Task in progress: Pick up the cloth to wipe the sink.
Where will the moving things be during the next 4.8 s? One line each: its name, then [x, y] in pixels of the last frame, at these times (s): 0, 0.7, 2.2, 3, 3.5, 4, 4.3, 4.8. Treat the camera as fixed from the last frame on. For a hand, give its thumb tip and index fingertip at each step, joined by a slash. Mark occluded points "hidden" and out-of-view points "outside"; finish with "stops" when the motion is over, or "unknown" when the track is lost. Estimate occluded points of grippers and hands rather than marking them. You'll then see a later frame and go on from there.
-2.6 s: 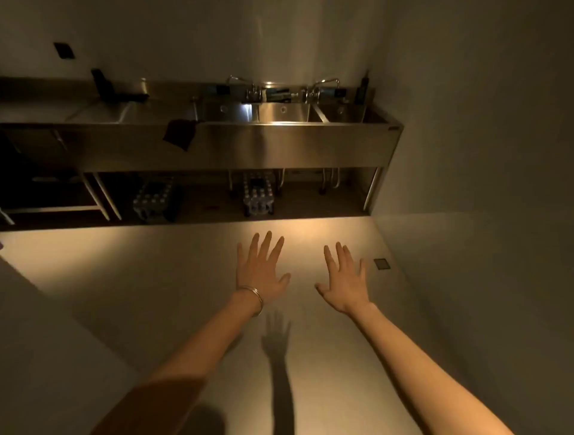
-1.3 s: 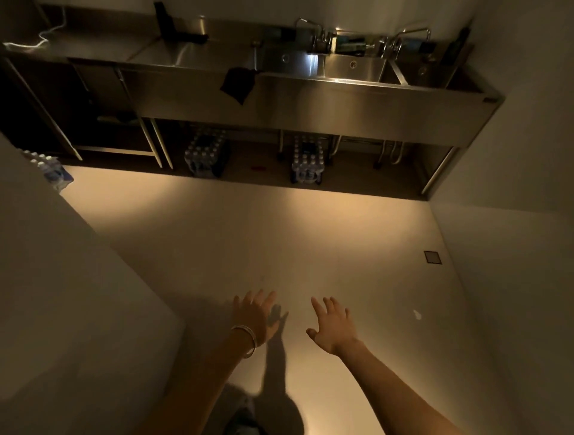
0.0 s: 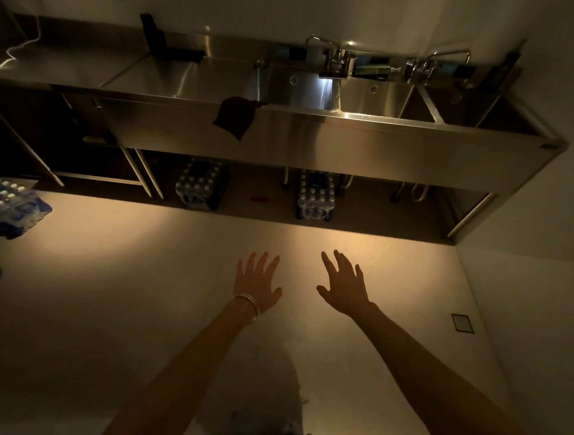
dark red cloth: [236, 117] [236, 117] [236, 117] [248, 98] [249, 95] [253, 107] [277, 109] [278, 111]
left hand: [281, 284]/[277, 251] [249, 180]/[249, 157] [222, 111]/[225, 95] [225, 105]/[232, 90] [226, 101]/[232, 86] [225, 113]/[231, 104] [237, 107]/[242, 95] [250, 110]/[253, 98]
right hand: [316, 282]/[325, 249] [274, 181]/[284, 159] [235, 106]/[243, 94] [249, 83]/[247, 78] [253, 79]/[252, 77] [242, 101]/[248, 100] [269, 105]/[275, 97] [269, 107]/[273, 103]

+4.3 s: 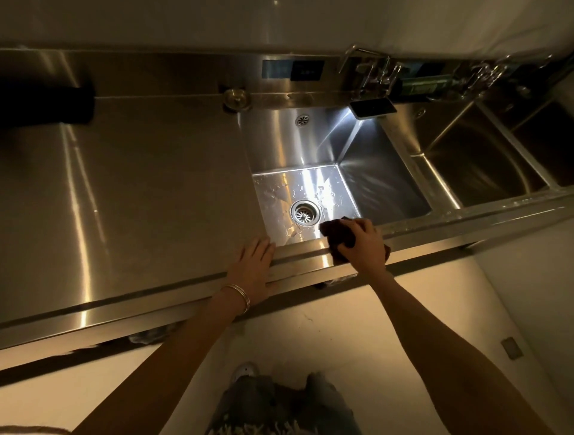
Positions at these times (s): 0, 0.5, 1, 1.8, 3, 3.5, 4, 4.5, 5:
dark red cloth: [345, 239] [347, 242] [383, 238] [419, 227] [416, 187] [403, 170] [396, 159] [391, 153] [387, 143]
left hand: [281, 278]/[274, 238] [312, 277]/[296, 233] [365, 262]/[345, 227] [407, 247]/[390, 219] [437, 233]/[412, 213] [432, 216]/[409, 215] [432, 211]/[407, 211] [432, 211]/[405, 216] [422, 218]/[400, 214]
right hand: [338, 247]/[342, 223] [341, 250]/[346, 242] [381, 240]/[382, 231] [424, 229]/[423, 222] [424, 190]/[420, 183] [417, 172]/[409, 165] [409, 159]/[405, 154] [404, 151]/[394, 142] [398, 143]/[388, 134]

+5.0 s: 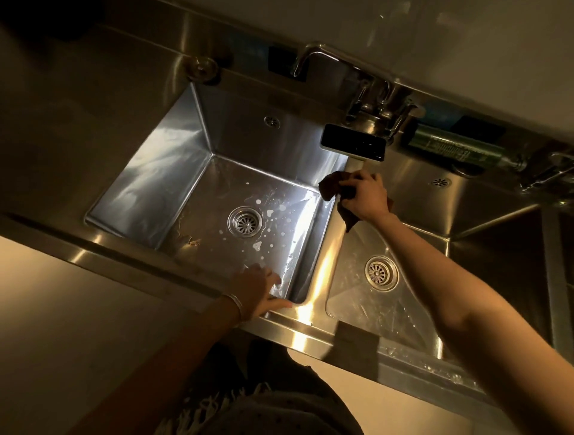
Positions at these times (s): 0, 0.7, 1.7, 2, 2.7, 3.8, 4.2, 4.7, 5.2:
dark red cloth: [346, 194] [311, 308] [188, 277] [184, 273] [113, 245] [221, 122] [273, 88] [256, 96] [241, 88]
left hand: [289, 301]/[281, 280] [189, 284]/[194, 259] [127, 285]/[152, 243] [127, 267]/[139, 241] [108, 198]/[119, 179] [171, 116]/[178, 90] [179, 118]/[184, 89] [178, 117]/[182, 95] [179, 116]/[183, 96]
right hand: [343, 199]/[340, 181] [301, 327]/[301, 305] [167, 291]/[186, 264] [167, 278]/[187, 258] [100, 253]/[110, 239] [220, 124]/[229, 121] [273, 79]/[283, 79] [242, 98]/[252, 94] [230, 92]/[241, 83]

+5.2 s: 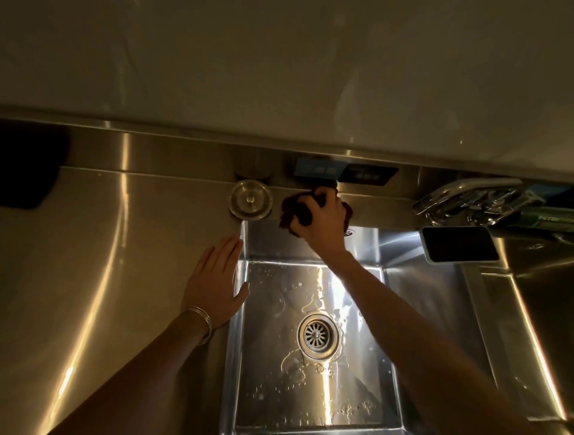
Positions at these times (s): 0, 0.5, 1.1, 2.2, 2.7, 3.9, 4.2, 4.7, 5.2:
dark red cloth: [307, 211] [321, 217] [327, 215] [259, 300] [263, 283] [306, 256] [327, 245] [354, 242] [345, 251]
left hand: [249, 279]/[237, 242] [248, 281]/[237, 245] [246, 282]/[236, 245] [235, 322]/[234, 286] [232, 318]/[233, 283] [241, 327]/[235, 285] [253, 351]/[260, 336] [252, 352]/[248, 360] [239, 326]/[235, 292]
right hand: [294, 219]/[304, 203] [309, 225]/[315, 212] [310, 219]/[321, 209] [260, 307]/[256, 287] [253, 303]/[250, 285] [298, 266]/[298, 252] [322, 254]/[319, 241] [355, 249]/[352, 239] [343, 256]/[347, 245]

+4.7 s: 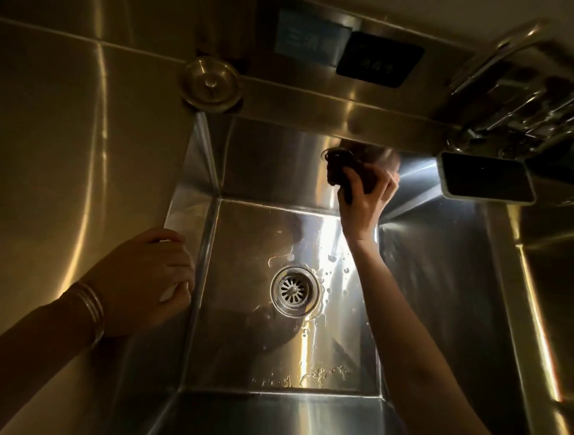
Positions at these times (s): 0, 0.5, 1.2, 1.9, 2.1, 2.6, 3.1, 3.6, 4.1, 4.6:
dark red cloth: [350, 172] [337, 188] [218, 195] [199, 288] [195, 252] [177, 330] [186, 398] outside [286, 425] [319, 413]
left hand: [191, 283]/[188, 295] [173, 244]/[176, 203] [155, 225]/[160, 191] [150, 230]/[161, 187] [148, 224]/[154, 186] [152, 230]/[161, 187] [157, 231]/[164, 188] [157, 232]/[163, 189] [159, 234]/[164, 190] outside
right hand: [350, 182]/[348, 166] [334, 194]/[341, 180] [211, 206]/[214, 187] [201, 309]/[187, 296] [186, 276]/[183, 261] [169, 379]/[157, 363] [197, 419]/[168, 409] outside outside/[261, 417] [307, 427]/[299, 406]

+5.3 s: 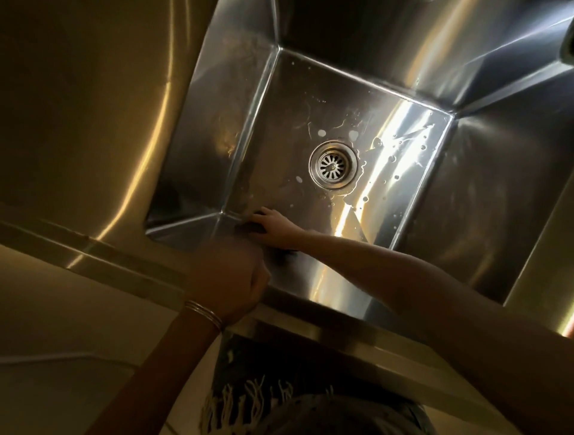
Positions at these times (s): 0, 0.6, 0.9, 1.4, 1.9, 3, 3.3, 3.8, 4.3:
dark red cloth: [256, 230] [244, 210] [324, 242] [337, 246] [317, 250] [286, 129] [297, 113] [297, 73] [321, 104]
left hand: [262, 259]/[256, 267] [263, 257]/[258, 267] [263, 258]/[258, 270] [262, 254]/[256, 267] [263, 255]/[258, 264] [222, 57]/[242, 25] [232, 57]/[249, 22] [223, 48]/[249, 24] [224, 51]/[247, 30]
right hand: [251, 235]/[244, 219] [243, 229]/[224, 213] [322, 259]/[307, 246] [365, 269]/[339, 255] [339, 263]/[307, 242] [270, 156]/[273, 130] [278, 135]/[284, 116] [285, 101]/[283, 64] [299, 125]/[308, 93]

